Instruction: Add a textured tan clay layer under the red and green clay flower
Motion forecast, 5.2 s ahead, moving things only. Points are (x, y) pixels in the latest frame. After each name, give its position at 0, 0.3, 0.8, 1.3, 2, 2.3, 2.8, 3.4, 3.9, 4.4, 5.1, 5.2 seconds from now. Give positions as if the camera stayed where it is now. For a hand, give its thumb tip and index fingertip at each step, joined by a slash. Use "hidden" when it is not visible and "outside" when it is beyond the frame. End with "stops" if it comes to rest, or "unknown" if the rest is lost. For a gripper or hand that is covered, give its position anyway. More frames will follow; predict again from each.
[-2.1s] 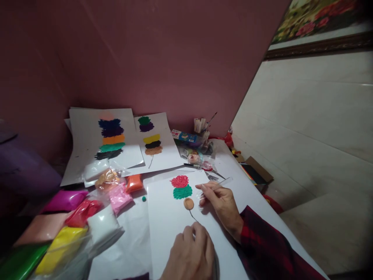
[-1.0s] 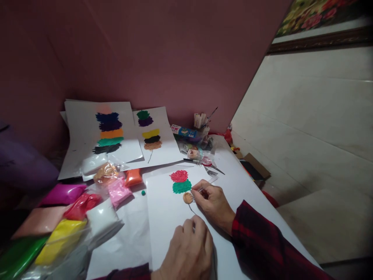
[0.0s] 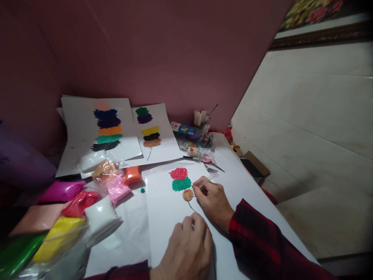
clear plastic fork: (202, 184) (203, 184) (204, 184) (204, 183) (201, 185) (201, 184) (202, 184) (207, 180) (209, 184) (194, 187) (166, 193) (169, 195)
left hand: (196, 238)/(202, 230) (196, 239)/(203, 227) (194, 239)/(202, 228) (196, 239)/(202, 226) (197, 238)/(202, 230) (196, 239)/(203, 230) (197, 239)/(202, 229) (195, 239)/(203, 226) (195, 240)/(203, 228) (201, 207)/(208, 201) (174, 193)/(174, 197) (176, 195)/(176, 199)
right hand: (195, 186)/(194, 191) (196, 184)/(195, 189) (198, 184)/(197, 188) (195, 183)/(196, 185) (193, 186)/(192, 190) (194, 185)/(193, 190) (196, 183)/(195, 188) (198, 180)/(200, 183) (198, 185)/(200, 188) (196, 207)/(188, 210) (201, 178)/(198, 183) (201, 178)/(198, 184)

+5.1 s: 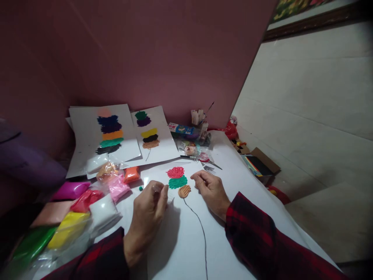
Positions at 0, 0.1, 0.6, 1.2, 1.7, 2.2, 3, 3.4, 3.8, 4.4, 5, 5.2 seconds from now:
clear plastic fork: (159, 190) (162, 192) (171, 187) (172, 187) (169, 187) (166, 186) (157, 184) (154, 184) (162, 187) (167, 186) stops
left hand: (166, 190)/(166, 194) (168, 192)/(168, 196) (176, 186)/(174, 191) (177, 190)/(178, 192) (171, 190)/(174, 193) (168, 190)/(172, 192) (167, 186)/(166, 191) (163, 182)/(160, 187) (172, 186)/(171, 190) (176, 185)/(175, 189) stops

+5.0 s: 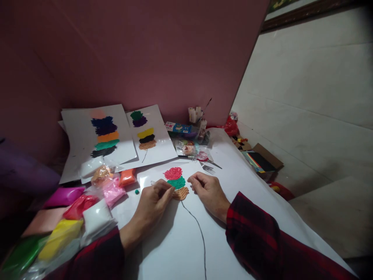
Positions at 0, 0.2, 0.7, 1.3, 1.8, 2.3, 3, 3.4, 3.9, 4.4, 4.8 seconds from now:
clear plastic fork: (163, 187) (164, 187) (163, 187) (160, 187) (157, 187) (153, 188) (156, 190) (156, 192) (157, 192) (157, 194) (158, 196)
left hand: (173, 188)/(174, 193) (173, 188)/(173, 193) (170, 188)/(169, 193) (167, 188)/(167, 194) (166, 188)/(166, 194) (164, 184)/(162, 194) (165, 190)/(166, 194) (164, 190)/(167, 193) (162, 191)/(165, 193) (162, 192)/(165, 196) (160, 193)/(163, 198)

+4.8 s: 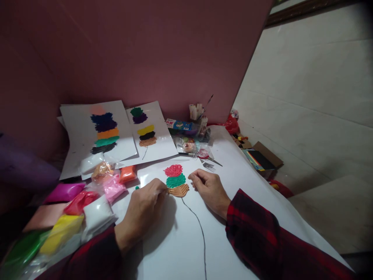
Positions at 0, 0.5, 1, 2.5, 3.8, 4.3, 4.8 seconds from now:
clear plastic fork: (158, 193) (157, 195) (159, 197) (167, 194) (154, 189) stops
left hand: (160, 190)/(164, 195) (161, 191)/(165, 194) (165, 196)/(168, 198) (171, 194)/(171, 200) (163, 183)/(158, 195) (166, 186)/(165, 194) (165, 185)/(162, 195)

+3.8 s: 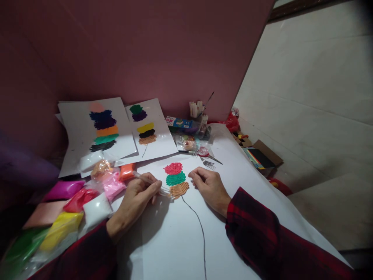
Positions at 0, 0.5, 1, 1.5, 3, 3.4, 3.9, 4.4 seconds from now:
clear plastic fork: (154, 187) (156, 186) (155, 185) (153, 184) (156, 180) (154, 179) (156, 186) (165, 191)
left hand: (163, 181)/(158, 193) (166, 184)/(165, 192) (165, 183)/(162, 193) (162, 180)/(160, 191) (166, 176)/(164, 186) (165, 176)/(160, 186) (164, 181)/(162, 191) (169, 190)/(172, 191)

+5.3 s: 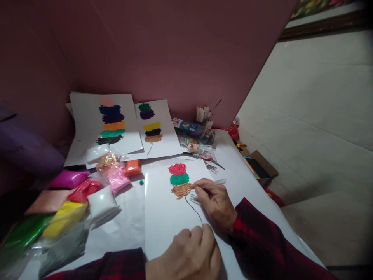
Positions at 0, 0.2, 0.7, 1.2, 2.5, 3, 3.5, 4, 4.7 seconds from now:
left hand: (207, 250)/(210, 252) (207, 250)/(207, 249) (204, 245)/(204, 243) (204, 244)/(204, 242) (206, 244)/(205, 241) (203, 244)/(203, 240) (204, 246)/(203, 241) (204, 243)/(203, 241) (205, 244)/(204, 237)
right hand: (197, 187)/(192, 192) (195, 190)/(191, 190) (194, 191)/(191, 190) (197, 190)/(193, 193) (197, 188)/(193, 190) (200, 187)/(200, 196) (201, 186)/(199, 187) stops

